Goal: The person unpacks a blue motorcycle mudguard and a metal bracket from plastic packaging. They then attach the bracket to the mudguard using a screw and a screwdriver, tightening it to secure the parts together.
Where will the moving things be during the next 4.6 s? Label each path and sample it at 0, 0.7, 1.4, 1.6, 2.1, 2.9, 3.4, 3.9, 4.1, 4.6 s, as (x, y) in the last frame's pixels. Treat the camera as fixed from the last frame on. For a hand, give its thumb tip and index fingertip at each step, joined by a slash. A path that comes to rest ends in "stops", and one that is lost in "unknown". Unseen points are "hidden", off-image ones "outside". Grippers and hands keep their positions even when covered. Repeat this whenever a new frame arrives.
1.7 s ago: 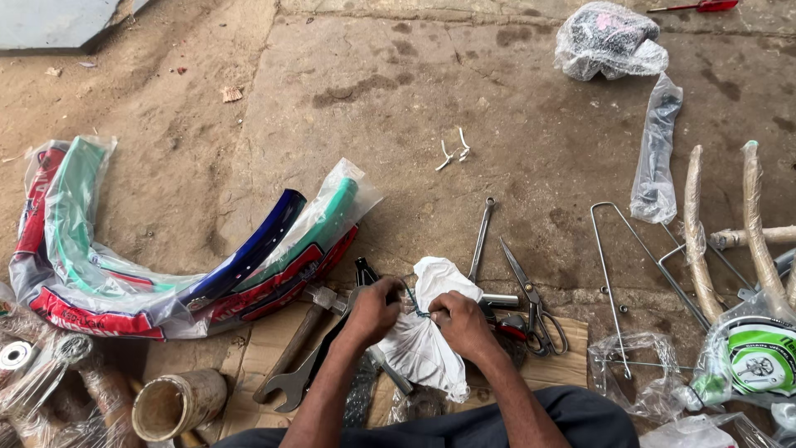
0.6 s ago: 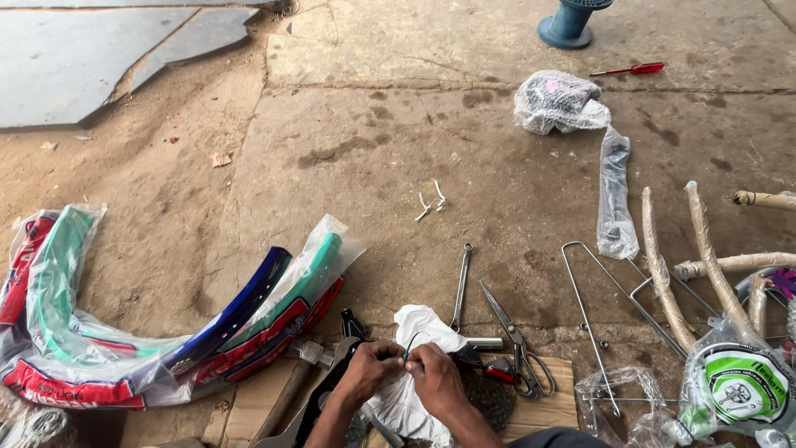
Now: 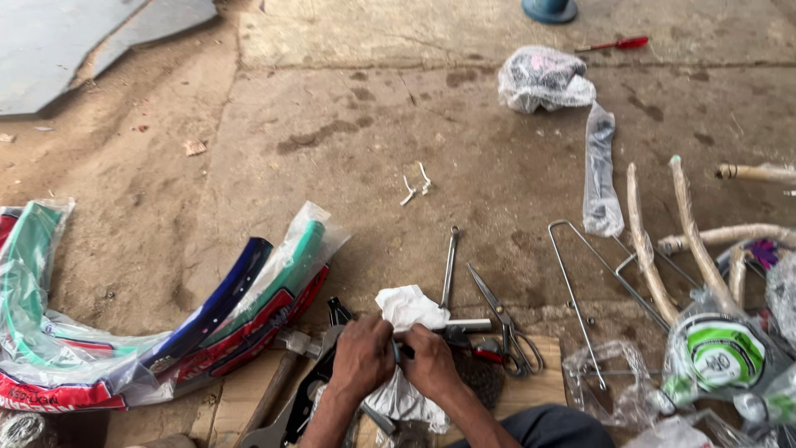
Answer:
white plastic bag: (405, 355) (408, 352) (402, 350) (402, 350) (403, 352) (395, 362) (395, 362) (403, 350) (431, 319) (413, 367)
large metal scissors: (507, 326) (499, 313) (478, 380) (419, 438) (413, 438) (456, 410) (550, 343) (560, 382) stops
blue tie string: (397, 348) (399, 346) (392, 344) (390, 343) (393, 342) hidden hidden (122, 328) stops
left hand: (389, 340)/(384, 339) (378, 340)/(380, 311) (382, 328)/(380, 329) (385, 326)/(380, 332) (389, 323)/(383, 331) (348, 295)/(349, 305) (328, 310)/(321, 298) (375, 360)/(363, 350) (368, 334)/(354, 352) (394, 379)/(417, 395)
right hand: (399, 354)/(394, 339) (514, 349)/(517, 328) (456, 436)/(453, 398) outside outside (425, 436)/(445, 403) (485, 326)/(495, 321) (390, 376)/(406, 366) (487, 338)/(479, 326) (441, 354)/(429, 343)

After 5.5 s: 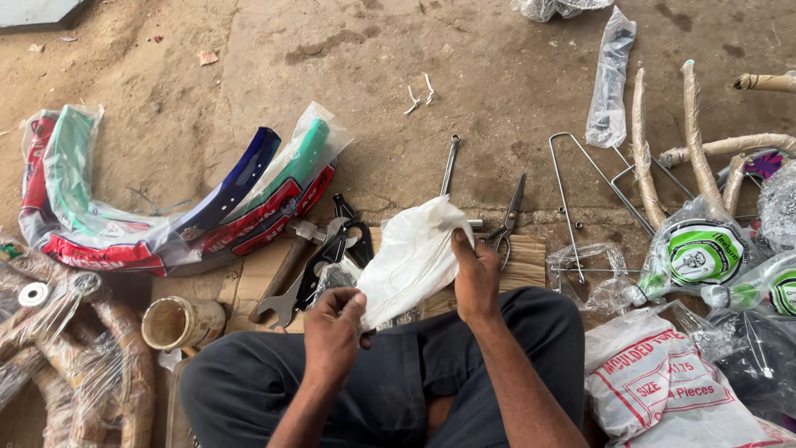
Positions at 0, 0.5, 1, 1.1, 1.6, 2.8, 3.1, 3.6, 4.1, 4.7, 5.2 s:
white plastic bag: (413, 259) (430, 230) (435, 214) (422, 211) (433, 213) (427, 219) (427, 209) (431, 278) (407, 289) outside hidden
left hand: (362, 295)/(363, 294) (358, 279)/(367, 254) (339, 255)/(341, 242) (339, 248)/(332, 241) (376, 275)/(387, 245) (357, 245)/(356, 246) (376, 265)/(376, 257) (378, 268)/(388, 259) (378, 284)/(383, 267) (397, 285)/(396, 277) (407, 281)/(404, 276)
right hand: (460, 234)/(442, 237) (479, 212)/(468, 213) (499, 209)/(486, 216) (490, 210)/(474, 221) (463, 235)/(494, 193) (456, 236)/(458, 225) (416, 255)/(432, 231) (445, 240)/(440, 236) (402, 281)/(418, 248) (579, 214)/(591, 207) (564, 204)/(566, 199)

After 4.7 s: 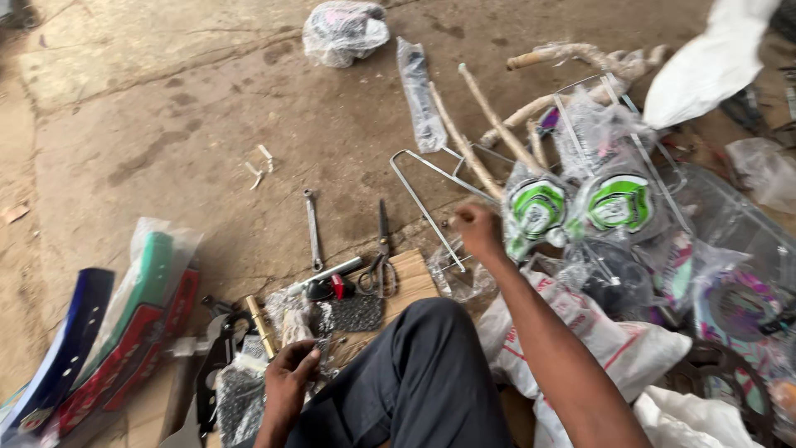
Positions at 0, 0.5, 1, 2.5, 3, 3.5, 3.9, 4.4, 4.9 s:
U-shaped metal wire bracket: (438, 193) (430, 187) (284, 294) (305, 311) (309, 313) (301, 316) (215, 313) (198, 342) (230, 328)
clear plastic wrapper: (460, 271) (460, 271) (385, 239) (394, 255) (343, 395) (435, 295) (497, 229) stops
left hand: (319, 346)/(317, 338) (328, 338)/(324, 334) (279, 322)/(284, 310) (200, 377)/(219, 348) (202, 365)/(226, 336) (189, 332)/(213, 306) (117, 334)/(167, 294) (226, 321)/(256, 317) (297, 327)/(294, 325)
right hand: (443, 211)/(450, 200) (433, 205)/(434, 200) (339, 257)/(332, 260) (393, 251)/(395, 250) (351, 404)/(341, 408) (482, 199)/(476, 192) (355, 236)/(360, 210) (291, 379)/(279, 369) (302, 366)/(296, 358)

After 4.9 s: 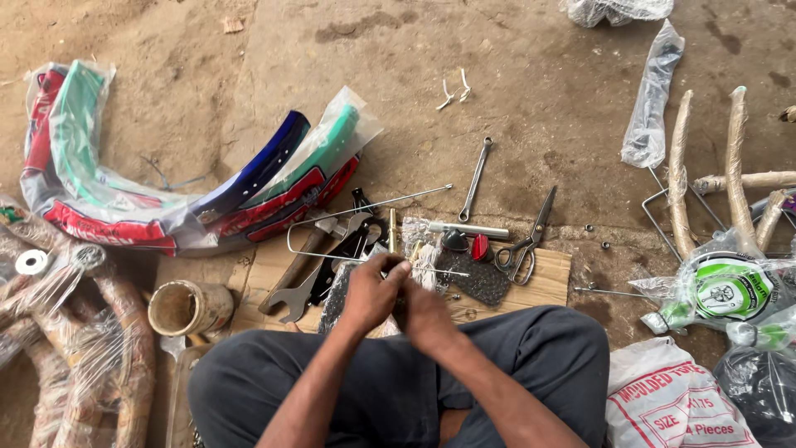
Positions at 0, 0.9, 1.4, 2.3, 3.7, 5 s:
left hand: (408, 262)/(401, 256) (419, 267)/(423, 254) (426, 262)/(431, 254) (419, 262)/(422, 256) (413, 265)/(417, 259) (411, 258)/(413, 249)
right hand: (392, 297)/(391, 287) (428, 259)/(427, 254) (435, 254)/(430, 260) (434, 258)/(429, 258) (428, 262)/(425, 256) (417, 265)/(414, 265)

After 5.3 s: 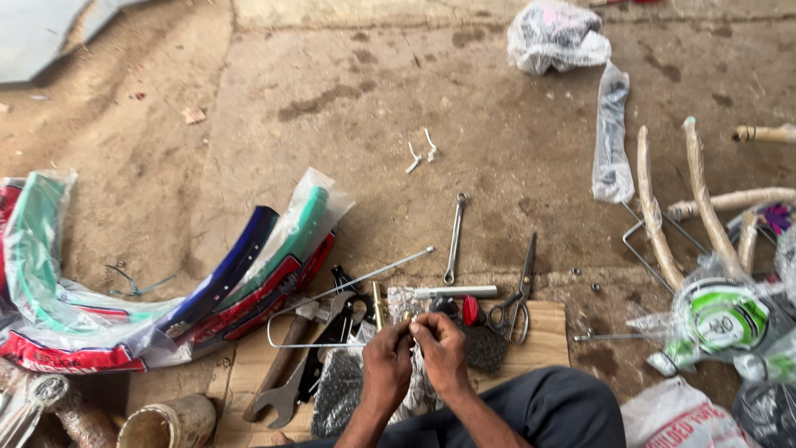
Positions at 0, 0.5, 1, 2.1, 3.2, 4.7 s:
right hand: (414, 323)/(413, 323) (419, 324)/(421, 315) (423, 319)/(418, 318) (422, 321)/(420, 315) (416, 328)/(413, 316) (427, 322)/(430, 311)

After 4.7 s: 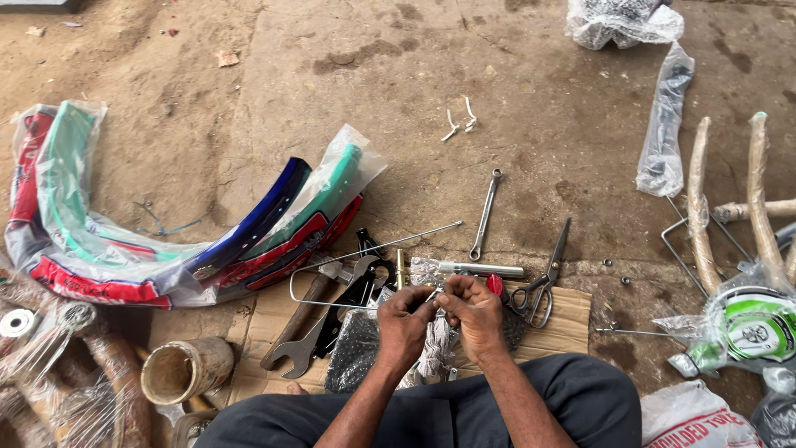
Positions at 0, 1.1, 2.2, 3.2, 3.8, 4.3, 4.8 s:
blue mudguard in red-printed sleeve: (199, 269) (199, 269) (203, 267) (239, 386) outside outside outside
small metal screw with nut: (433, 295) (434, 291) (430, 299) (466, 304) outside outside outside
left hand: (436, 300)/(435, 294) (434, 296)/(432, 290) (254, 225)/(248, 227) (291, 281)/(283, 277) outside (525, 447)/(524, 428) (555, 416)/(554, 406)
right hand: (444, 297)/(448, 287) (441, 294)/(442, 288) (434, 289)/(435, 287) (472, 305)/(472, 293) outside outside outside/(731, 407)

